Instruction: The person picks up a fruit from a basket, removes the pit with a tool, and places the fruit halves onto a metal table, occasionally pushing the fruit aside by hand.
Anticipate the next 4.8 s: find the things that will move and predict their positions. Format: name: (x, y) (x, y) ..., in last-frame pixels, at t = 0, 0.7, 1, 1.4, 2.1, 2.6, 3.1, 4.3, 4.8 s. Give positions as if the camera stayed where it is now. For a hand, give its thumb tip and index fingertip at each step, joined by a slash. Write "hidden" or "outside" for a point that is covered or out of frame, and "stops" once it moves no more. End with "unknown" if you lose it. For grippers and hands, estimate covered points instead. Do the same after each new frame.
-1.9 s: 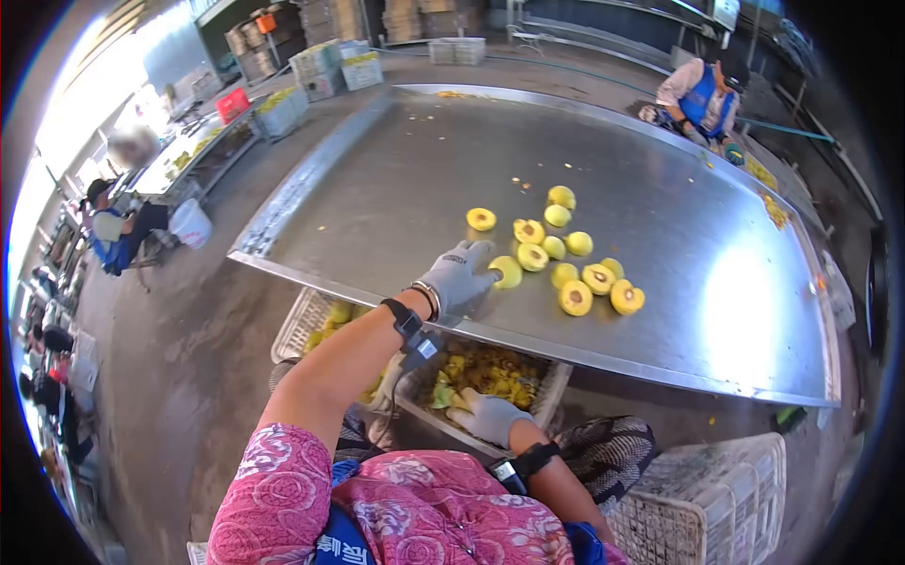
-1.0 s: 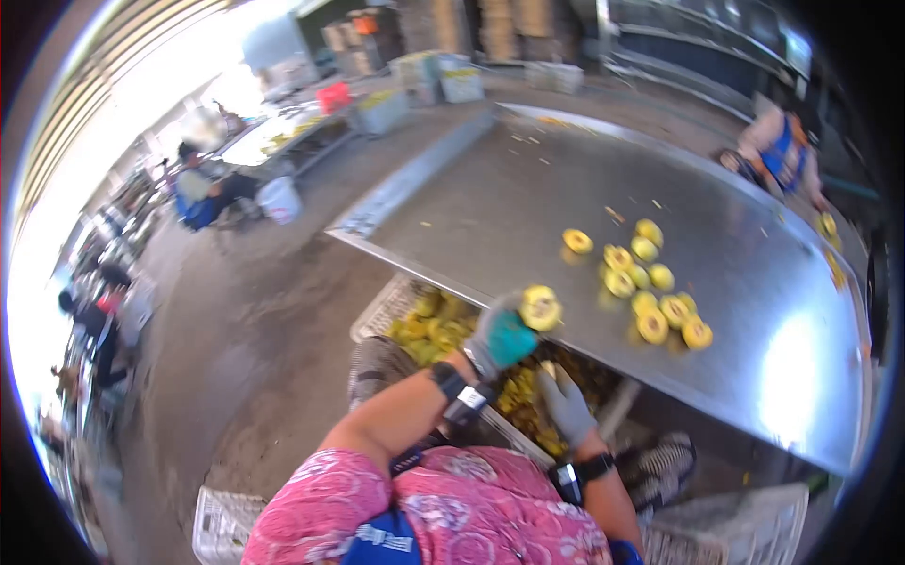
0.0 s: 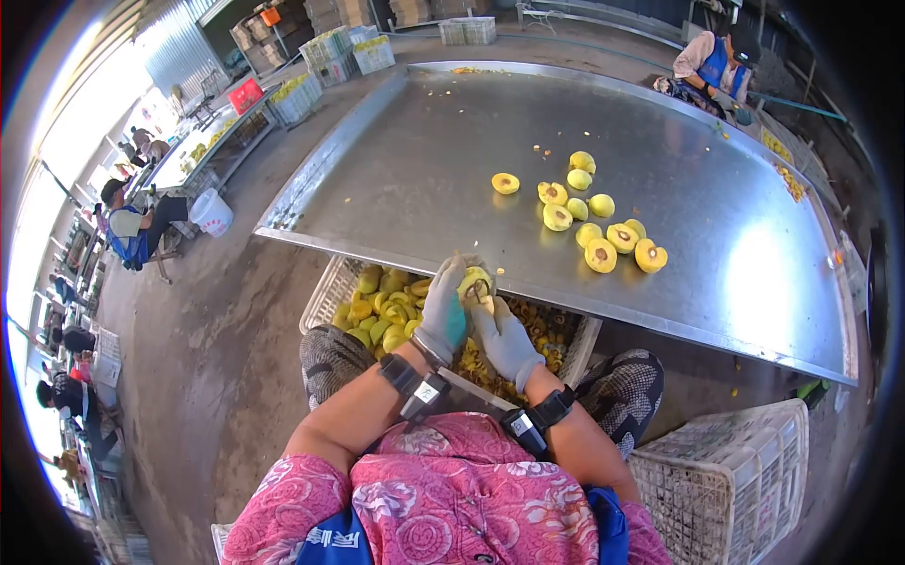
wooden-handled pitting knife: (485, 301) (475, 312) (469, 322) (456, 345) (496, 329) (509, 314) (499, 298) (481, 347) (505, 334)
yellow-green peach half: (475, 285) (474, 290) (476, 301) (447, 306) hidden hidden hidden hidden hidden
yellow peach half: (505, 184) (505, 184) (505, 184) (505, 184) (509, 180) (482, 216) (491, 280) (448, 293) hidden
left hand: (454, 262)/(474, 260) (453, 256)/(478, 270) (472, 262)/(488, 287) (429, 266)/(451, 283) (512, 181)/(491, 164) (483, 212)/(485, 201) (474, 256)/(497, 257) (439, 255)/(455, 278) (549, 213)/(528, 196)
right hand: (477, 309)/(479, 301) (466, 319)/(458, 317) (463, 323)/(455, 337) (468, 327)/(451, 354) (499, 316)/(483, 333) (505, 314)/(495, 325) (495, 306)/(494, 311) (492, 333)/(473, 358) (508, 318)/(491, 336)

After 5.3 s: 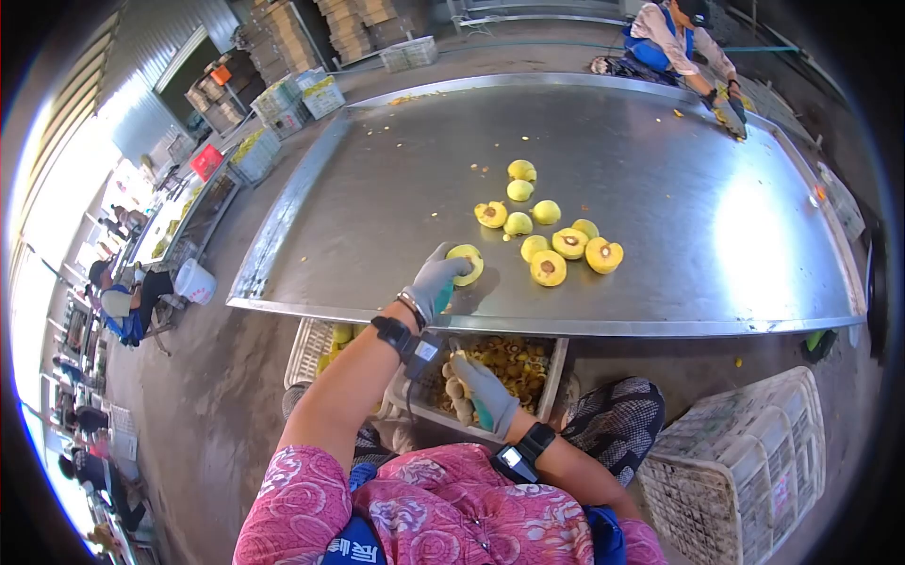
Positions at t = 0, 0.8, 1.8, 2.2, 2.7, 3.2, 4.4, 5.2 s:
wooden-handled pitting knife: (461, 367) (442, 340) (429, 355) (424, 360) (418, 367) (411, 388) (574, 310) (526, 319)
yellow-green peach half: (464, 264) (432, 325) (414, 338) (419, 339) (423, 344) (418, 361) hidden hidden
yellow peach half: (547, 267) (547, 267) (547, 267) (547, 267) (547, 267) (547, 267) (547, 267) (488, 272)
left hand: (470, 266)/(469, 248) (409, 309)/(430, 302) (393, 298)/(421, 312) (392, 299)/(419, 320) (412, 304)/(435, 333) (409, 321)/(429, 352) (493, 294)/(481, 262) (485, 271)/(494, 257)
right hand: (457, 355)/(448, 373) (434, 348)/(434, 339) (422, 364)/(414, 366) (418, 364)/(411, 369) (417, 366)/(414, 388) (413, 374)/(406, 401) (582, 302)/(554, 304) (521, 326)/(513, 330)

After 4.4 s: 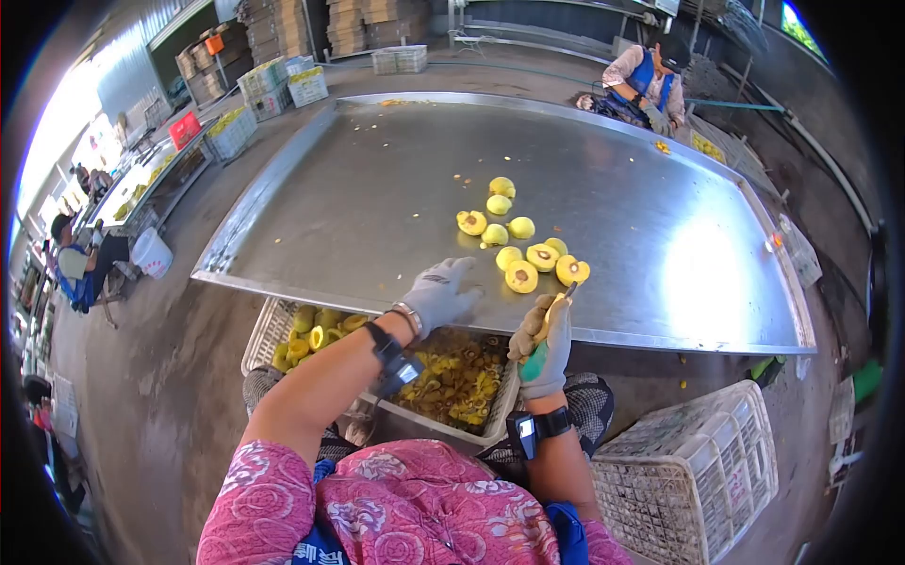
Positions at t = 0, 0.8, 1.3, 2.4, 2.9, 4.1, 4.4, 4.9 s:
wooden-handled pitting knife: (556, 308) (510, 314) (457, 322) (421, 365) (413, 364) (456, 333) (448, 323) (433, 336)
yellow peach half: (520, 277) (478, 271) (447, 305) (421, 335) (334, 316) hidden hidden hidden
yellow-green peach half: (509, 258) (509, 258) (509, 258) (509, 258) (509, 258) (427, 280) (433, 308) (428, 318)
left hand: (478, 291)/(468, 261) (473, 269)/(480, 258) (426, 282)/(445, 277) (401, 291)/(430, 320) (318, 281)/(333, 287) (417, 262)/(434, 258) (421, 287)/(437, 284) (414, 284)/(437, 298)
right hand: (564, 301)/(537, 302) (506, 320)/(496, 324) (453, 329)/(451, 320) (425, 350)/(413, 375) (418, 369)/(415, 390) (450, 346)/(442, 349) (443, 332)/(439, 332) (426, 344)/(426, 345)

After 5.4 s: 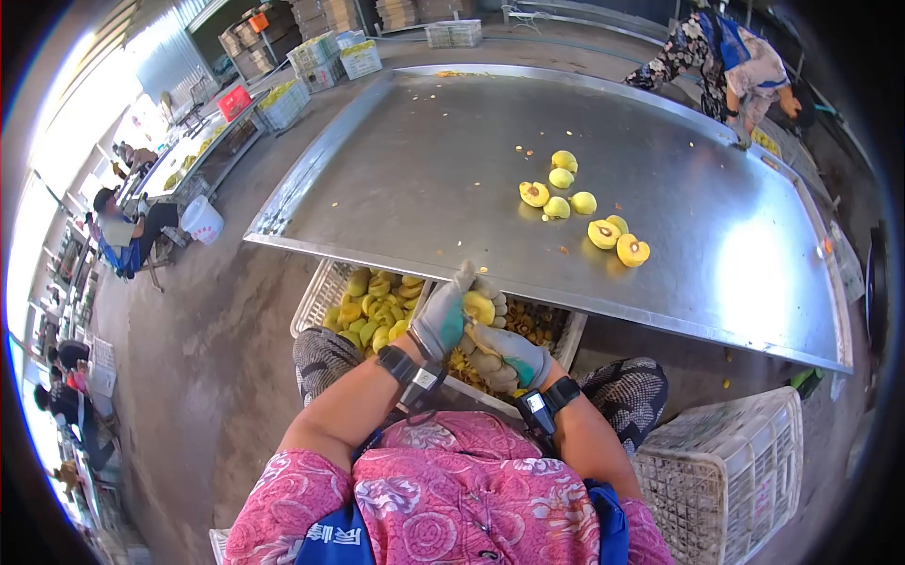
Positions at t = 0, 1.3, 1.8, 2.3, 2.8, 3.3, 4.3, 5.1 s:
wooden-handled pitting knife: (477, 339) (614, 251) (492, 256) (459, 277) (452, 292) (434, 308) (490, 389) (549, 150)
large yellow peach half: (632, 250) (602, 255) (466, 270) (442, 268) (434, 276) (439, 285) hidden hidden
left hand: (464, 262)/(487, 291) (391, 233)/(386, 228) (438, 253)/(468, 250) (417, 251)/(442, 244) (408, 253)/(434, 253) (424, 253)/(448, 265) (348, 245)/(352, 243) (382, 223)/(379, 228)
right hand: (480, 323)/(472, 348) (594, 264)/(616, 250) (470, 271)/(484, 253) (451, 288)/(463, 294) (438, 299)/(451, 289) (436, 306)/(429, 328) (478, 392)/(491, 385) (541, 156)/(549, 151)

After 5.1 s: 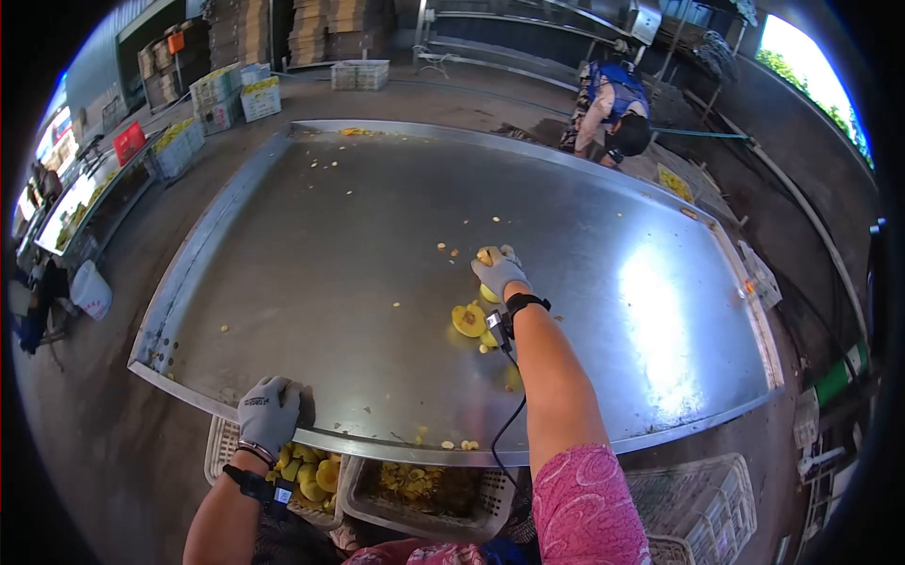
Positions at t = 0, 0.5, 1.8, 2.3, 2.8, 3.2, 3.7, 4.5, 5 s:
wooden-handled pitting knife: (484, 257) (479, 328) (489, 504) (455, 493) (436, 512) (427, 526) (425, 533) (424, 556) (436, 521)
ragged yellow peach half: (468, 319) (468, 319) (419, 410) (431, 441) (419, 454) (401, 469) (417, 476) (407, 485) hidden
yellow peach half: (489, 257) (444, 361) stops
pale green peach half: (489, 291) (457, 400) stops
left hand: (293, 388)/(289, 389) (292, 389)/(287, 391) (424, 442)/(440, 429) (411, 471)/(435, 461) (395, 489)/(427, 481) (386, 490)/(427, 495) (409, 494)/(437, 504) (391, 494)/(420, 503) (316, 460)/(317, 447)
right hand: (475, 267)/(483, 257) (476, 346)/(476, 320) (478, 517)/(474, 494) (450, 512)/(447, 482) (430, 529)/(422, 508) (421, 540)/(406, 522) (422, 541)/(410, 545) (422, 548)/(418, 564) (441, 511)/(428, 532)

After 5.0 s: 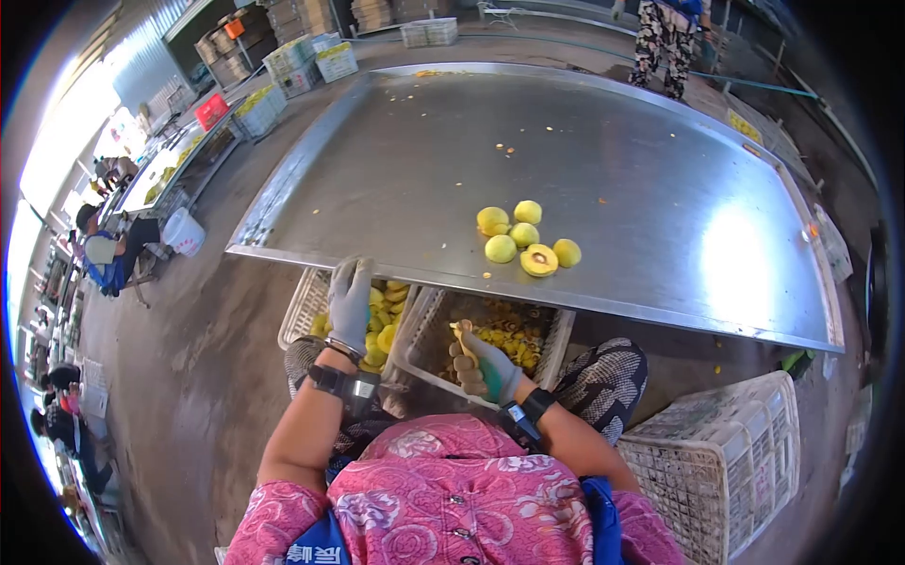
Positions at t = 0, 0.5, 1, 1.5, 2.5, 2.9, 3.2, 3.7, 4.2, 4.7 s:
wooden-handled pitting knife: (462, 340) (468, 343) (476, 330) (456, 318) (424, 325) (428, 326) (429, 331) (423, 340) (422, 365) (465, 336)
pale green peach half: (499, 249) (505, 247) (462, 267) (431, 292) (415, 307) (421, 308) (421, 314) (423, 317) (417, 328) hidden
left hand: (370, 265)/(374, 260) (517, 263)/(511, 236) (447, 253)/(461, 245) (411, 281)/(428, 269) (384, 278)/(412, 288) (387, 276)/(422, 290) (394, 276)/(423, 295) (398, 279)/(426, 300) (387, 288)/(412, 309) (478, 232)/(468, 206)
right hand: (468, 329)/(454, 352) (467, 333)/(459, 352) (479, 317)/(460, 337) (451, 320)/(444, 330) (413, 334)/(417, 322) (419, 337)/(416, 337) (421, 340)/(417, 347) (414, 344)/(413, 357) (432, 345)/(420, 374) (467, 322)/(451, 336)

